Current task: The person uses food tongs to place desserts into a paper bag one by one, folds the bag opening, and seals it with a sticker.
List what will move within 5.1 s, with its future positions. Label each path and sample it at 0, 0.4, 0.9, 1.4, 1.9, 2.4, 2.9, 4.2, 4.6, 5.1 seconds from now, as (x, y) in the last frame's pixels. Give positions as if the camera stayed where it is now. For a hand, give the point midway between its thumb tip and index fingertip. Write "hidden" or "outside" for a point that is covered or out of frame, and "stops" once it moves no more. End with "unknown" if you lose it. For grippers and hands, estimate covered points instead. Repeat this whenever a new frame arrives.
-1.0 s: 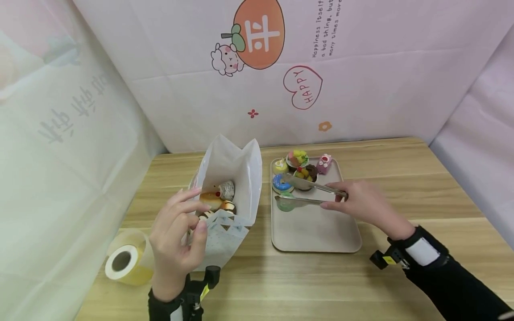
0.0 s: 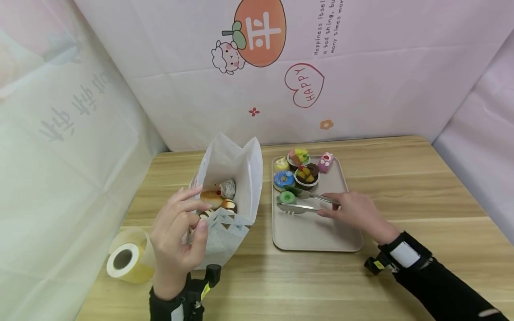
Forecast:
metal food tongs: (308, 202) (308, 202) (311, 190) (314, 174) (312, 156) (299, 151) (284, 153) (261, 173) (257, 176) (253, 181)
green swirl dessert: (288, 199) (287, 199) (289, 187) (289, 170) (278, 152) (262, 149) (251, 155) (239, 181) (238, 187) (235, 192)
right hand: (326, 206) (326, 206) (331, 197) (338, 182) (339, 161) (325, 154) (314, 156) (286, 170) (278, 174) (274, 178)

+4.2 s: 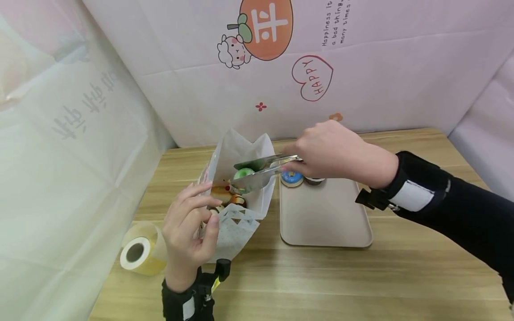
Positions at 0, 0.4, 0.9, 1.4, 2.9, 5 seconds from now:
metal food tongs: (267, 169) (263, 172) (259, 177) (256, 182) (314, 162) (334, 170)
green swirl dessert: (245, 177) (244, 183) (241, 188) (240, 191) stops
right hand: (293, 166) (285, 170) (281, 174) (277, 178) (336, 166) (354, 175)

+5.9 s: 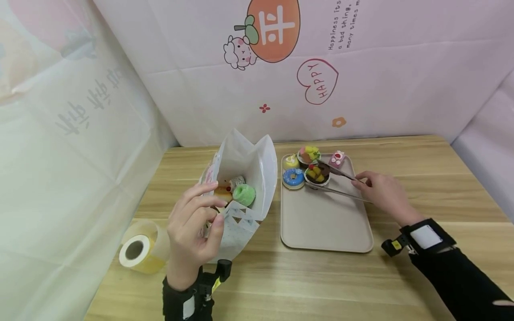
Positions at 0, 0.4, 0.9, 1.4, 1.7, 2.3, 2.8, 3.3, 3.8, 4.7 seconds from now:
metal food tongs: (337, 182) (336, 181) (335, 183) (337, 183) (337, 183) (340, 180) (340, 172) (337, 165) (335, 153) (298, 156)
chocolate cupcake with fruit topping: (316, 175) (316, 175) (316, 176) (317, 177) (317, 178) (317, 172) (313, 163) (305, 158) (294, 145) (257, 161)
right hand: (359, 181) (353, 188) (355, 190) (356, 193) (358, 194) (362, 190) (363, 182) (363, 176) (361, 162) (327, 161)

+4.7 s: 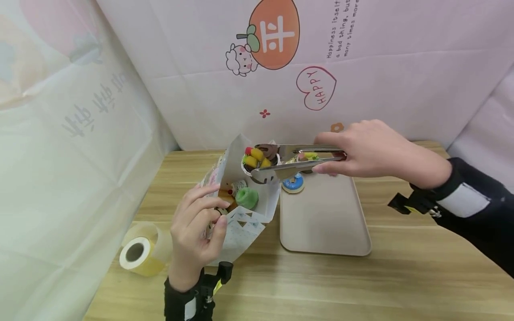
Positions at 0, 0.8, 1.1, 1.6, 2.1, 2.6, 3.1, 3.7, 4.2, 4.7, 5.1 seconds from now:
metal food tongs: (297, 159) (273, 162) (269, 166) (259, 170) (254, 171) (253, 171) (270, 163) (320, 152) (328, 162) (328, 180) (334, 190)
chocolate cupcake with fruit topping: (259, 162) (245, 169) (242, 171) (237, 175) (234, 177) (234, 177) (225, 185) stops
right hand: (325, 164) (300, 160) (290, 162) (280, 167) (275, 168) (276, 170) (292, 164) (336, 160) (344, 170) (343, 190) (348, 197)

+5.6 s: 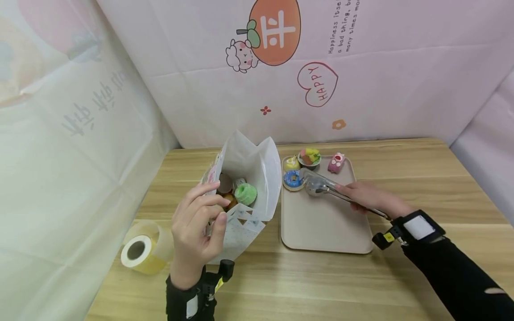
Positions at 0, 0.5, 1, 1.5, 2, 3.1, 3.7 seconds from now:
metal food tongs: (334, 190) (325, 188) (324, 187) (332, 186) (340, 177) (340, 149) (320, 153)
blue frosted donut: (294, 180) (294, 180) (293, 179) (298, 177) (300, 167) (289, 143) (272, 153)
right hand: (346, 196) (339, 193) (336, 193) (342, 191) (351, 183) (363, 160) (342, 163)

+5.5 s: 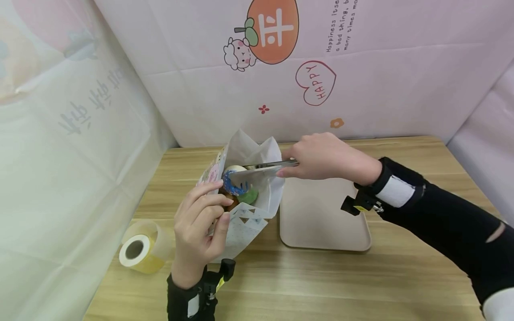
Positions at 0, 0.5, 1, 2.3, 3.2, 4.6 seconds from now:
metal food tongs: (264, 169) (260, 171) (262, 173) (331, 148) (326, 157) (325, 160)
blue frosted donut: (235, 180) (234, 180) (227, 191) stops
right hand: (289, 173) (287, 173) (288, 173) (346, 158) (339, 167) (339, 169)

